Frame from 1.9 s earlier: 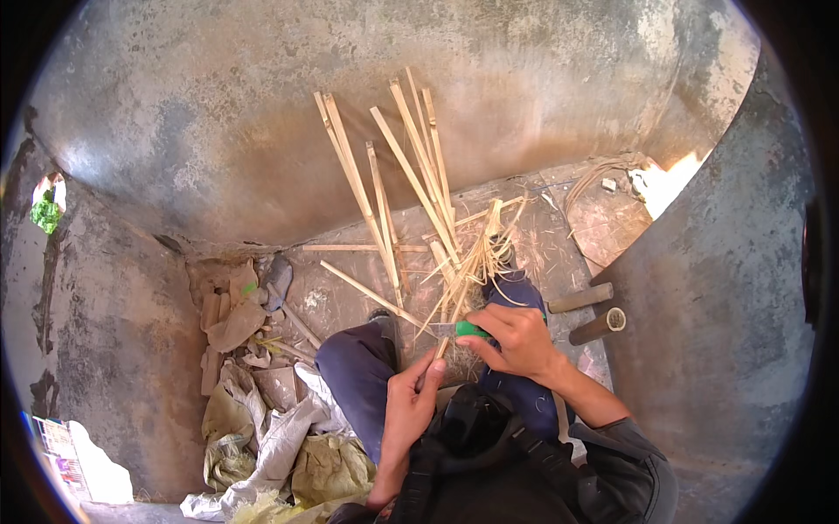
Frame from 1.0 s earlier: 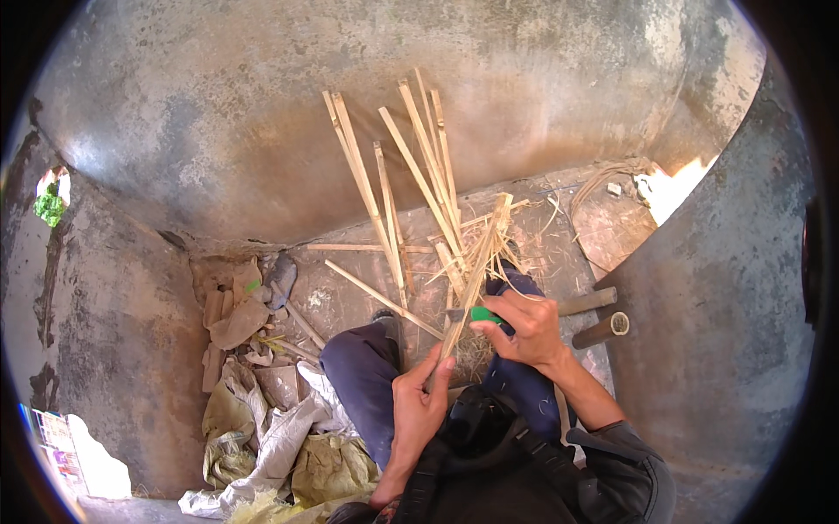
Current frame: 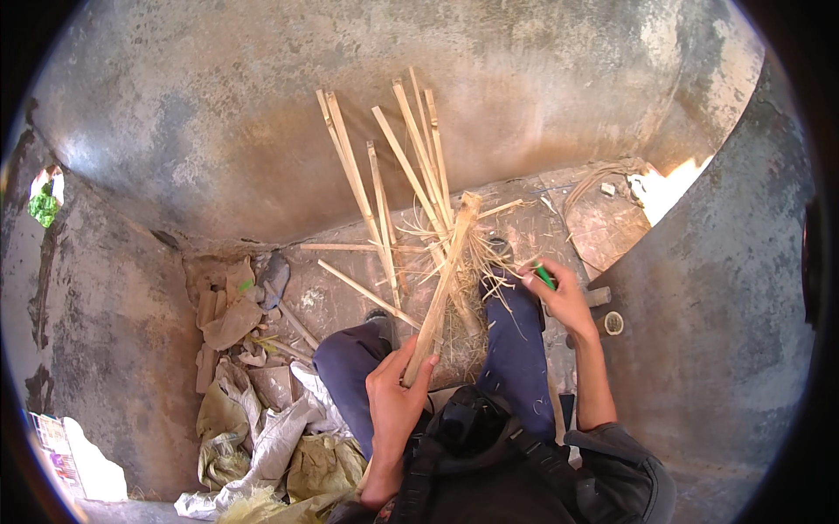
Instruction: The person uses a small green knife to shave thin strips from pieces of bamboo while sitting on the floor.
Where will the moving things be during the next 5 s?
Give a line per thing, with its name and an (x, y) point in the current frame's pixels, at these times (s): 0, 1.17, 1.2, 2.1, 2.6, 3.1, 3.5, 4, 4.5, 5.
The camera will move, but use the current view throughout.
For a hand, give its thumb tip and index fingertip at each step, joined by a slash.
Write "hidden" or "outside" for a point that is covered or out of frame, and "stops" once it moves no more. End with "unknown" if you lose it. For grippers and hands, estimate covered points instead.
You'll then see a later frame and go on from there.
small green knife: (541, 272) (508, 301) (509, 302) (500, 318) (484, 326) (502, 296) (516, 286) (489, 325) (492, 314) (528, 270)
wide bamboo slat with frayed shavings: (442, 291) (475, 309) (475, 308) (476, 292) (476, 296) (477, 300) (467, 299) (480, 299) (478, 300) (482, 309)
left hand: (431, 358)/(416, 337) (455, 494)/(462, 492) (458, 487)/(472, 481) (449, 360)/(457, 371) (453, 365)/(452, 371) (452, 371)/(451, 382) (447, 371)/(443, 379) (458, 368)/(450, 372) (456, 372)/(454, 378) (457, 382)/(452, 392)
right hand: (525, 278)/(523, 275) (475, 310)/(467, 296) (476, 310)/(467, 295) (493, 331)/(502, 315) (477, 340)/(491, 315) (491, 307)/(504, 294) (512, 290)/(506, 290) (475, 339)/(484, 313) (478, 327)/(492, 302) (504, 288)/(513, 271)

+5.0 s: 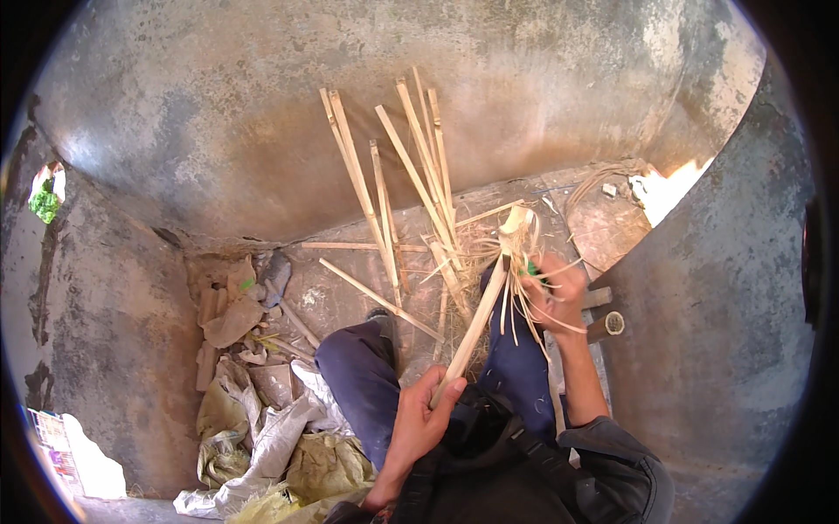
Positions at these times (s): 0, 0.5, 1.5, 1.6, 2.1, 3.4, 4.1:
small green knife: (531, 269) (529, 278) (486, 334) (487, 334) (476, 324) (583, 244) (486, 328)
wide bamboo slat with frayed shavings: (485, 308) (488, 311) (484, 295) (484, 295) (468, 294) (460, 301) (455, 289)
left hand: (460, 380)/(455, 390) (462, 383)/(453, 387) (460, 375)/(453, 375) (462, 375)/(455, 376) (450, 368)/(449, 387) (444, 367)/(436, 373) (446, 357)/(442, 365)
right hand: (507, 286)/(516, 270) (537, 265)/(512, 288) (471, 349)/(478, 315) (473, 347)/(480, 314) (468, 338)/(478, 312) (564, 247)/(552, 247) (478, 345)/(486, 323)

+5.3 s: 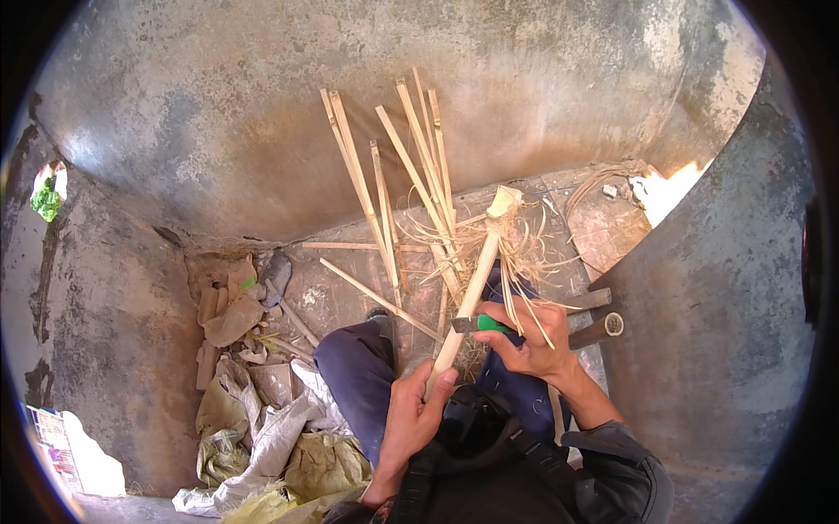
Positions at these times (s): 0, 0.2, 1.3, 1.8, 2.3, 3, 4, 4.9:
small green knife: (484, 324) (487, 318) hidden (527, 286) (489, 329) (485, 325) (484, 314) (480, 328)
wide bamboo slat with frayed shavings: (473, 295) (475, 294) (481, 311) (488, 314) (482, 296) (478, 295) (473, 295) (474, 306)
left hand: (452, 370)/(447, 379) (453, 370)/(447, 380) (459, 385)/(444, 397) (459, 382)/(447, 399) (459, 377)/(449, 387) (459, 373)/(448, 379) (453, 375)/(442, 391) (453, 385)/(445, 401)
right hand: (474, 337)/(483, 310) (477, 332)/(486, 304) (517, 282)/(511, 270) (526, 291)/(504, 281) (477, 345)/(485, 318) (476, 339)/(488, 312) (474, 324)/(487, 303) (504, 288)/(498, 272)

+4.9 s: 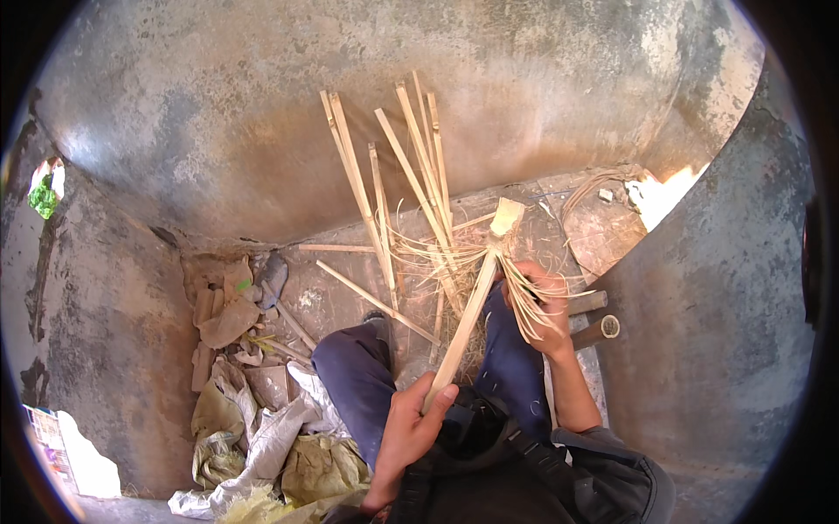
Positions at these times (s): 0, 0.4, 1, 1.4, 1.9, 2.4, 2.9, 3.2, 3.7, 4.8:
small green knife: (481, 329) (479, 335) (481, 325) (514, 274) (520, 280) (486, 325) (471, 331) (468, 328) (497, 275) (478, 370)
wide bamboo slat with frayed shavings: (473, 308) (471, 301) (471, 298) (469, 315) (471, 310) (467, 304) (460, 304) (456, 304) (460, 317) (445, 295)
left hand: (453, 387)/(445, 402) (451, 379)/(447, 387) (453, 382)/(452, 380) (452, 390)/(451, 392) (450, 380)/(445, 390) (447, 376)/(449, 385) (443, 374)/(441, 380) (439, 374)/(437, 383) (442, 383)/(441, 392) (421, 353)/(444, 368)
right hand: (503, 290)/(497, 274) (472, 349)/(475, 324) (475, 336)/(483, 314) (511, 281)/(506, 277) (513, 288)/(510, 272) (485, 335)/(484, 315) (467, 344)/(475, 322) (466, 339)/(473, 316) (493, 284)/(500, 269) (473, 381)/(476, 354)

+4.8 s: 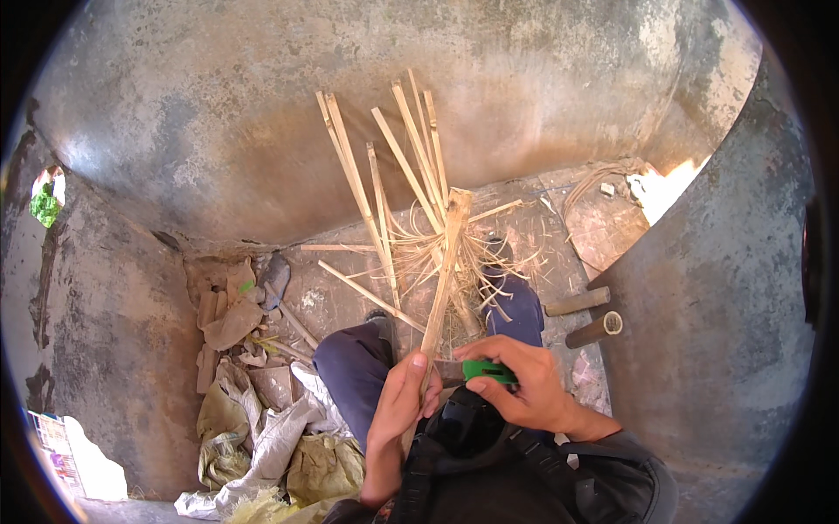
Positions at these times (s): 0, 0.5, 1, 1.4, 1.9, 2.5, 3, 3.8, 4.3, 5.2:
small green knife: (475, 371) (483, 335) (483, 327) (481, 331) (482, 328) (482, 326) (482, 327) (515, 278) (493, 324) (509, 281)
wide bamboo slat with frayed shavings: (442, 295) (454, 295) (470, 298) (471, 301) (472, 303) (472, 303) (472, 304) (469, 315) (468, 302) (471, 320)
left hand: (419, 353)/(443, 368) (422, 362)/(445, 383) (432, 371)/(448, 394) (444, 375)/(448, 380) (444, 375)/(447, 404) (443, 377)/(444, 409) (442, 378)/(443, 413) (441, 390)/(441, 414) (438, 384)/(444, 398) (442, 393)/(439, 427)
right hand: (470, 381)/(472, 354) (471, 346)/(476, 325) (470, 342)/(475, 313) (471, 347)/(478, 316) (472, 340)/(484, 314) (471, 339)/(485, 311) (471, 339)/(486, 311) (506, 287)/(510, 273) (483, 333)/(484, 308) (499, 293)/(506, 275)

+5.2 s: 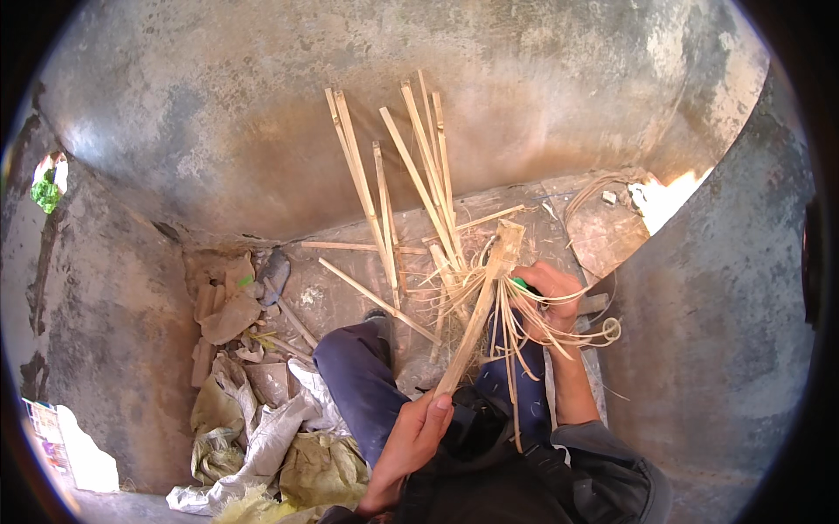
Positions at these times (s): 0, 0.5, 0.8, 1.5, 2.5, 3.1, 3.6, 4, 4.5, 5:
small green knife: (516, 283) (508, 318) (505, 319) (516, 282) (499, 325) (496, 318) (522, 288) (515, 308) (481, 346) (479, 341)
wide bamboo slat with frayed shavings: (477, 321) (487, 316) (487, 312) (476, 321) (483, 309) (479, 303) (482, 313) (482, 310) (478, 302) (471, 303)
left hand: (446, 393)/(441, 426) (448, 393)/(452, 391) (451, 393)/(454, 383) (444, 399)/(441, 425) (452, 385)/(449, 397) stops
right hand: (506, 295)/(513, 277) (496, 329)/(498, 300) (484, 344)/(498, 312) (502, 287)/(506, 277) (488, 343)/(489, 310) (478, 330)/(488, 306) (509, 298)/(509, 276) (505, 317)/(503, 294) (467, 360)/(475, 330) (465, 354)/(478, 321)

